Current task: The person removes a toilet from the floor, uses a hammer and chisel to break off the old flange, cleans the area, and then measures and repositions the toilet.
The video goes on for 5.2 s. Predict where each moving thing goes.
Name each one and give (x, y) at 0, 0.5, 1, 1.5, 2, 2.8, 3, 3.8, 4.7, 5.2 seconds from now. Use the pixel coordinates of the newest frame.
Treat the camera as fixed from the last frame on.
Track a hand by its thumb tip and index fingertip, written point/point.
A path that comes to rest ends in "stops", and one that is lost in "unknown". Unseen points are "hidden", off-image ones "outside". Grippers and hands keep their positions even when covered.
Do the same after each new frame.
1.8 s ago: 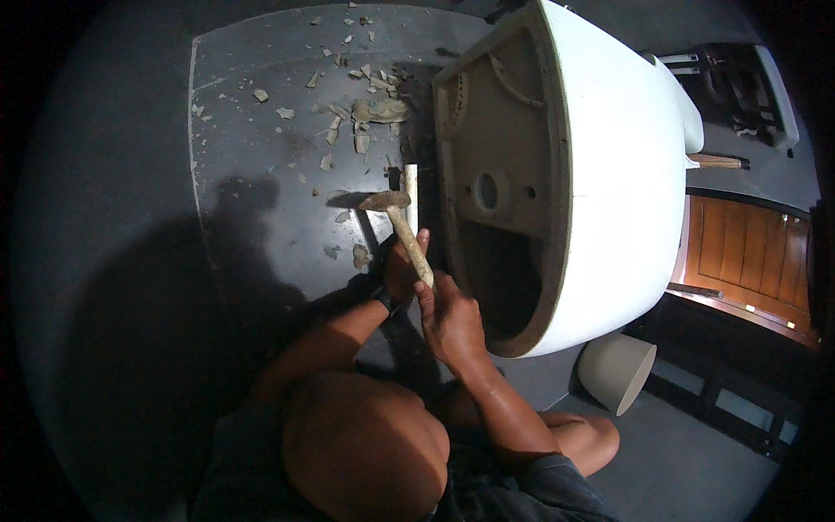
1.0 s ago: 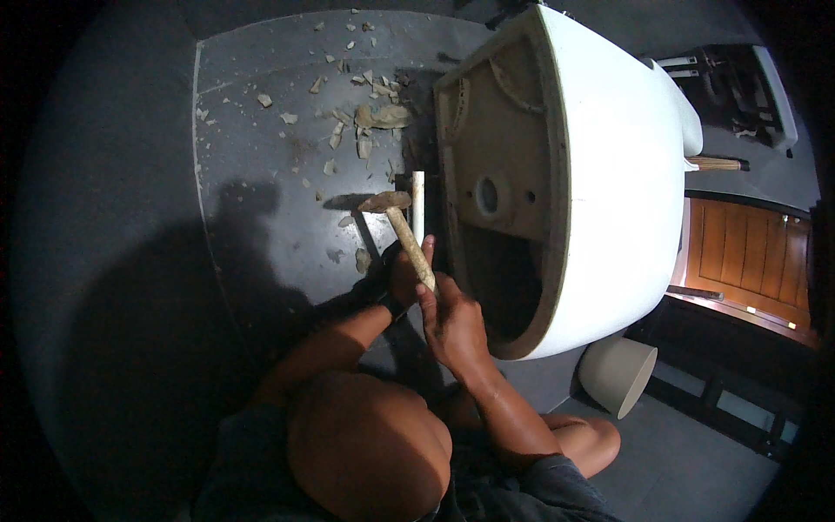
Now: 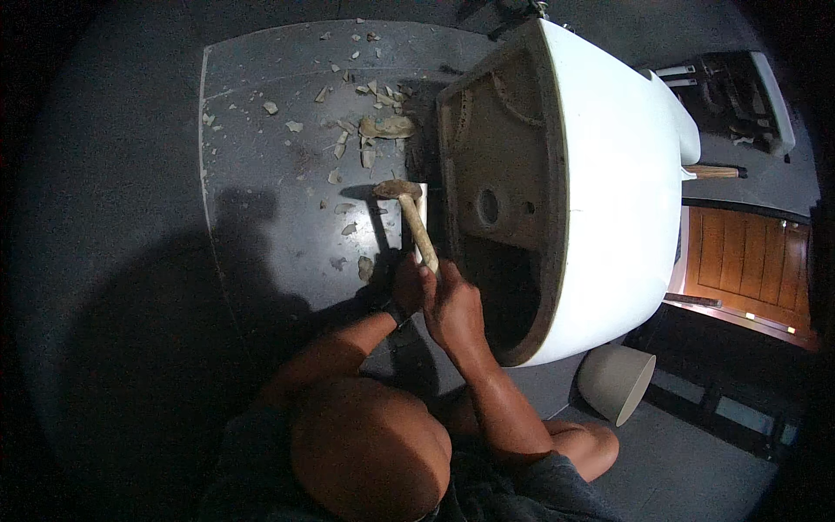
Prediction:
hammer with wooden handle: (416, 228) (425, 219) (420, 210) (398, 115) (402, 122) (400, 255) (398, 257) (394, 307) (476, 389) (481, 384)
short white pipe chisel tool: (423, 219) (400, 159) (413, 152) (407, 141) (410, 139) (392, 180) (338, 172) (409, 298) (414, 309) (414, 317)
large flat chunk of old cement: (388, 128) (388, 128) (388, 128) (388, 128) (388, 128) (388, 128) (322, 121) (305, 132) stops
left hand: (428, 263)/(428, 261) (411, 181)/(415, 187) (419, 148)/(417, 174) (405, 155)/(406, 181) (403, 154)/(409, 181) (401, 178)/(397, 204) (350, 178)/(355, 200) (410, 313)/(417, 328) (418, 314)/(421, 334) (417, 323)/(420, 343)
right hand: (428, 271)/(436, 266) (433, 274)/(437, 266) (419, 266)/(423, 257) (401, 159)/(413, 152) (398, 165)/(409, 163) (410, 313)/(410, 294) (412, 317)/(410, 295) (408, 360)/(410, 339) (492, 429)/(494, 409) (492, 427)/(497, 404)

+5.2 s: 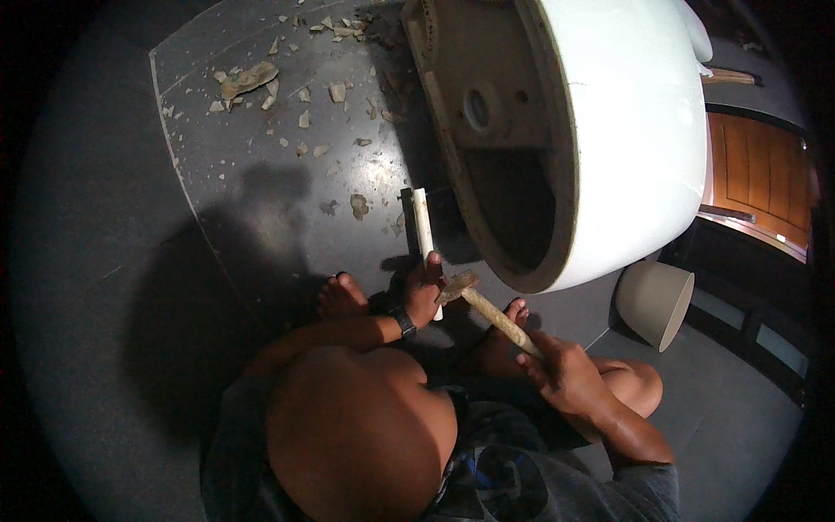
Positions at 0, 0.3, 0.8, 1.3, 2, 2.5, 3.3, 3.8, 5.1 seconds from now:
hammer with wooden handle: (498, 320) (480, 306) (416, 236) (401, 280) (534, 337) (608, 312) (581, 331) stops
short white pipe chisel tool: (428, 249) (425, 246) (423, 228) (420, 245) (365, 183) (327, 146) (345, 180) (287, 176) hidden
left hand: (432, 255)/(440, 276) (432, 258)/(442, 271) (445, 259)/(444, 269) (432, 254)/(433, 271) (368, 190)/(391, 203) (339, 160)/(359, 160) (345, 188)/(369, 197) (286, 186)/(315, 179) unknown
right hand: (524, 364)/(528, 337) (508, 356)/(513, 325) (443, 304)/(440, 253) (442, 333)/(436, 298) (563, 353)/(566, 343) (602, 308)/(603, 311) (576, 343)/(590, 338) (569, 372)/(562, 348) (569, 331)/(569, 329)

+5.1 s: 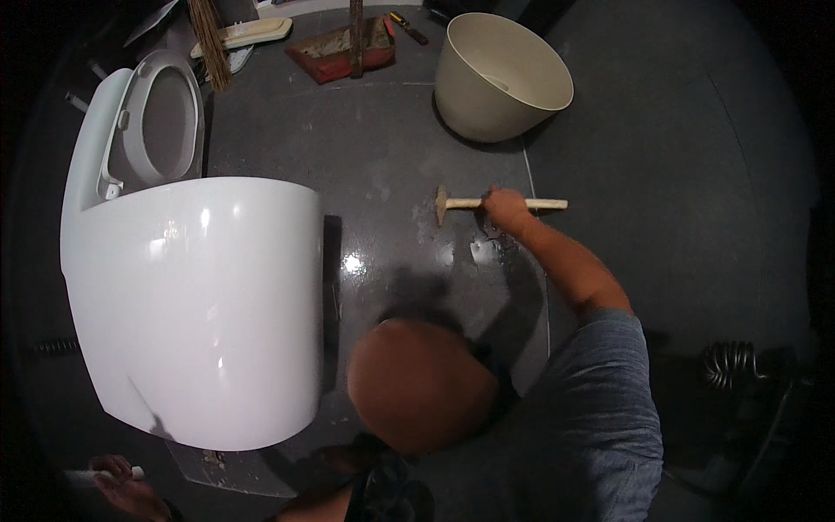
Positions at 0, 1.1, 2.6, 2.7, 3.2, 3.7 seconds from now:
hammer with wooden handle: (485, 204) (541, 181) stops
short white pipe chisel tool: (98, 476) (252, 155) (535, 197) (554, 209) (506, 274) (506, 274)
left hand: (95, 471)/(103, 457) (263, 202)/(292, 173) (370, 477)/(344, 454) (382, 468)/(355, 445) (376, 445)/(366, 433) (364, 514)/(350, 492)
right hand: (491, 210)/(491, 205) (338, 272)/(312, 235) (545, 194)/(551, 183) (512, 204)/(510, 188) (323, 415)/(281, 383) (308, 475)/(319, 447)

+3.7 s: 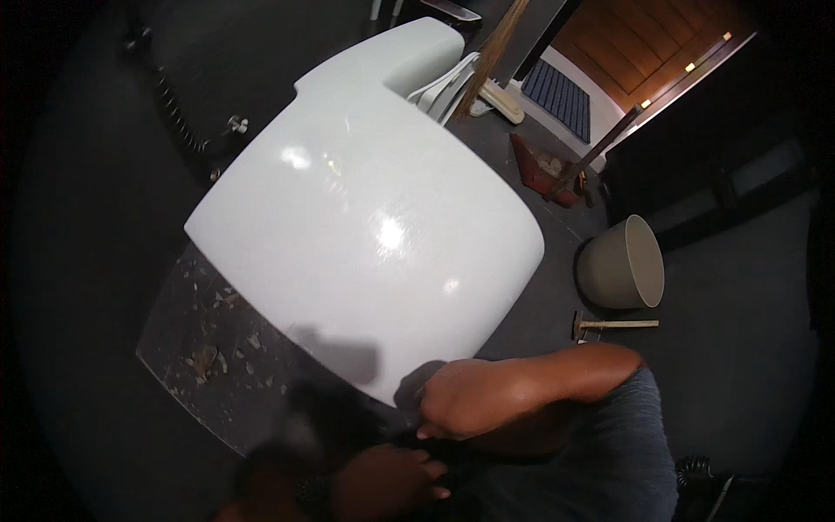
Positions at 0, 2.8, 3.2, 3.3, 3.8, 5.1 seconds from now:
brown stick broom: (493, 52) (538, 26) outside outside hidden (301, 418)
right hand: (433, 439)/(449, 420) (574, 26)/(572, 21) (673, 29)/(672, 24) (700, 28)/(699, 24) unknown

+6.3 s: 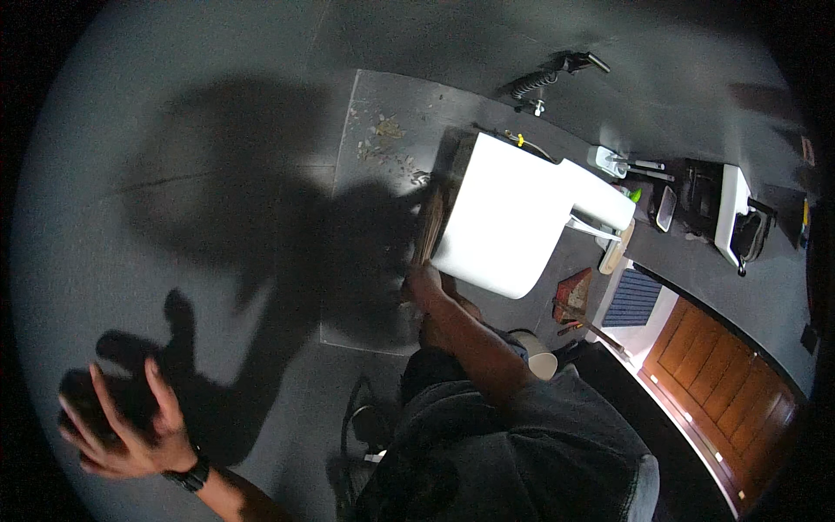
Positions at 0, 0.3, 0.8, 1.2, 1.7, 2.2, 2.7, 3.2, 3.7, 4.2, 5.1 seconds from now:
brown stick broom: (429, 228) (428, 233) (425, 215) (422, 241) (418, 267) (395, 284) (395, 293) (344, 314) (387, 283) (452, 143) (413, 162)
left hand: (148, 362)/(95, 366) (154, 461)/(117, 455) (173, 459)/(139, 476) (187, 452)/(141, 475) (189, 453)/(141, 476) (187, 450)/(140, 470) (187, 447)/(139, 469) (176, 456)/(141, 473) (186, 451)/(142, 466) stops
right hand: (407, 260)/(409, 264) (414, 275)/(418, 273) (406, 251)/(404, 257) (400, 286)/(406, 284) (402, 310)/(405, 305) (394, 324)/(394, 323) (397, 341)/(400, 338) (357, 348)/(356, 351) (405, 322)/(408, 319) (419, 157)/(420, 161) (427, 213)/(429, 210)

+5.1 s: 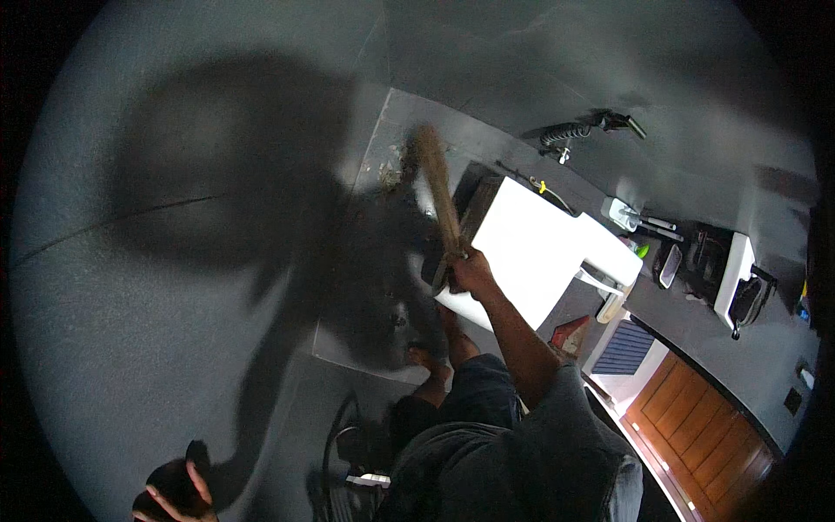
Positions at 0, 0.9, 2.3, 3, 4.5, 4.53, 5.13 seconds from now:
brown stick broom: (441, 198) (434, 208) (423, 129) (392, 230) (383, 316) (386, 318) (410, 267)
left hand: (188, 465)/(142, 482) (186, 463)/(141, 482) (207, 466)/(147, 479) (208, 463)/(143, 477) (188, 447)/(140, 469) stops
right hand: (448, 252)/(450, 248) (468, 272)/(467, 262) (455, 150)/(466, 143) (434, 272)/(431, 263) (426, 350)/(421, 334) (432, 354)/(425, 338) (420, 323)/(422, 311)

